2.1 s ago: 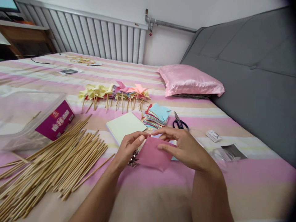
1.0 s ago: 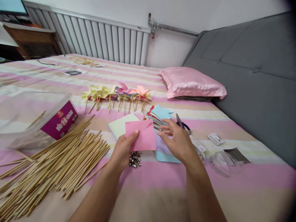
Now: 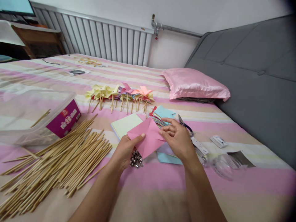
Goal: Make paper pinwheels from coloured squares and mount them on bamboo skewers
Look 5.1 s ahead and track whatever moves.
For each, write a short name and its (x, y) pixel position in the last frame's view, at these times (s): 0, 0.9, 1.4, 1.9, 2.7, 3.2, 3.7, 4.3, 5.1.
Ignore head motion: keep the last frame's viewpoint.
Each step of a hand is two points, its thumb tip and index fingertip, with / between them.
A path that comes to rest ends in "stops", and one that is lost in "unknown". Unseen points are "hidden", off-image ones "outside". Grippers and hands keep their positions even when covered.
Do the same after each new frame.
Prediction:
pink paper square: (147, 137) (148, 138) (140, 130) (143, 132) (148, 139) (147, 138) (148, 137) (148, 137) (145, 136)
left hand: (147, 134)/(148, 130) (147, 133)/(150, 130) (136, 127)/(136, 125) (138, 128)/(140, 124) (146, 135)/(152, 137) (146, 134)/(152, 137) (147, 135)/(153, 138) (150, 138)/(152, 138) (147, 135)/(149, 132)
right hand: (160, 131)/(160, 120) (157, 133)/(154, 128) (163, 130)/(160, 122) (151, 143)/(145, 140) (155, 144)/(159, 146) (154, 142)/(158, 143) (154, 140)/(159, 141) (153, 140)/(158, 142) (150, 137)/(156, 114)

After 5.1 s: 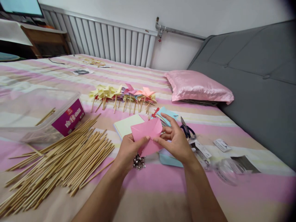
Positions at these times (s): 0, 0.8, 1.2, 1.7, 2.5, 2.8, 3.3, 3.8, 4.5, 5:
pink paper square: (149, 136) (150, 137) (150, 137) (138, 130) (140, 130) (139, 128) (140, 128) (141, 128) (141, 129) (145, 131)
left hand: (151, 136)/(153, 133) (153, 138)/(155, 137) (152, 137)/(153, 137) (141, 129)/(140, 127) (143, 130)/(143, 128) (143, 130)/(142, 129) (144, 131)/(144, 131) (145, 130)/(145, 128) (146, 131)/(146, 130) (150, 133)/(149, 132)
right hand: (154, 138)/(160, 115) (155, 137)/(156, 123) (154, 137)/(155, 123) (157, 139)/(152, 133) (146, 146)/(144, 145) (146, 139)/(146, 139) (149, 134)/(147, 135) (148, 133)/(149, 136) (149, 133)/(157, 124) (152, 132)/(158, 124)

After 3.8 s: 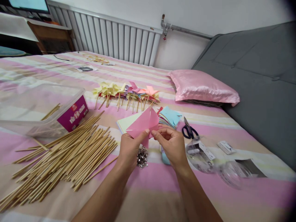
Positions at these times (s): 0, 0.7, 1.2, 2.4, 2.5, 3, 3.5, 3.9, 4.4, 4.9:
pink paper square: (146, 126) (146, 127) (149, 129) (150, 137) (147, 136) (139, 129) (141, 130) (141, 129) (143, 128) (146, 127)
left hand: (150, 129)/(149, 127) (151, 130)/(150, 128) (155, 132)/(154, 130) (152, 135)/(151, 135) (149, 133)/(149, 132) (140, 127)/(138, 127) (143, 128)/(141, 128) (144, 129)/(142, 130) (146, 128)/(144, 128) (148, 129)/(148, 130)
right hand: (153, 132)/(153, 134) (154, 131)/(162, 123) (157, 130)/(163, 123) (157, 136)/(159, 122) (158, 135)/(161, 122) (158, 137)/(158, 131) (148, 146)/(141, 141) (145, 144)/(144, 143) (149, 134)/(149, 136) (151, 132)/(151, 135)

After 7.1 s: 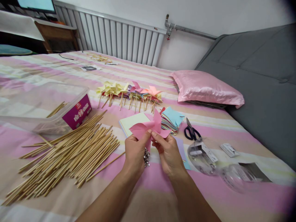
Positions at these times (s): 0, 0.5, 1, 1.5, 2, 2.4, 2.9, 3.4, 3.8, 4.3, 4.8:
pink paper square: (150, 129) (153, 130) (158, 138) (158, 143) (157, 139) (157, 139) (147, 131) (145, 131) (146, 130) (148, 128) (151, 128)
left hand: (154, 131)/(151, 132) (156, 131)/(154, 132) (157, 133)/(157, 138) (161, 143)/(155, 148) (159, 138)/(153, 144) (159, 140)/(154, 145) (149, 130)/(146, 133) (145, 129)/(143, 130) (148, 129)/(144, 134) (150, 130)/(148, 137) (153, 132)/(152, 133)
right hand: (153, 132)/(153, 132) (155, 131)/(156, 133) (159, 137)/(165, 141) (158, 142)/(162, 147) (160, 137)/(157, 131) (159, 138)/(158, 130) (167, 131)/(169, 125) (151, 148)/(145, 144) (149, 139)/(149, 140) (153, 133)/(153, 136) (153, 132)/(153, 136)

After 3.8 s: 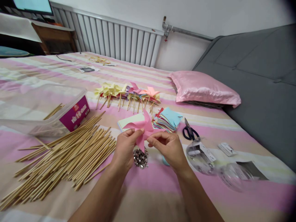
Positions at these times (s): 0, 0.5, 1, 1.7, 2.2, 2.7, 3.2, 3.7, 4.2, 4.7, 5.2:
pink paper square: (144, 131) (146, 129) (149, 129) (136, 124) (137, 124) (137, 124) (137, 125) (140, 126) (150, 132) stops
silver thumbtack: hidden hidden hidden hidden hidden (146, 142) (150, 138) (160, 130) (152, 137) stops
left hand: (146, 130)/(142, 135) (148, 131)/(146, 138) (151, 133)/(150, 134) (136, 126)/(135, 130) (138, 127)/(135, 133) (138, 126)/(135, 131) (138, 126)/(137, 131) (140, 127)/(138, 133) (152, 135)/(146, 145) (154, 136)/(152, 142) (155, 135)/(153, 138)
right hand: (147, 140)/(147, 141) (151, 134)/(151, 137) (151, 133)/(151, 137) (154, 140)/(153, 139) (149, 153)/(143, 152) (148, 145)/(144, 143) (150, 139)/(150, 138) (161, 130)/(164, 127) (152, 139)/(153, 138) (154, 138)/(153, 138) (155, 136)/(154, 138)

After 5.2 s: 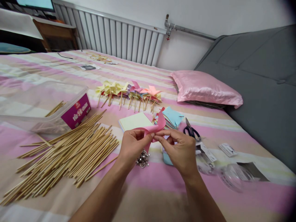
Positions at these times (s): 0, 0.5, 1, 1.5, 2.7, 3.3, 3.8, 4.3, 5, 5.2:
pink paper square: (153, 131) (152, 128) (155, 129) (154, 129) (157, 130) (156, 131) (157, 132) (158, 131) (159, 135) (159, 137)
left hand: (156, 134)/(155, 137) (154, 133)/(148, 141) (156, 135)/(155, 139) (157, 134)/(157, 134) (153, 134)/(155, 138) (156, 136)/(157, 131) (157, 137)/(158, 132) (157, 136)/(159, 139) (154, 140)/(160, 140) (154, 141)/(158, 141)
right hand: (156, 135)/(156, 137) (156, 136)/(156, 137) (155, 138)/(155, 138) (156, 134)/(156, 136) (156, 134)/(153, 129) (157, 134)/(153, 128) (158, 134)/(154, 127) (158, 133)/(155, 127) (157, 139)/(155, 135) (157, 138)/(155, 136)

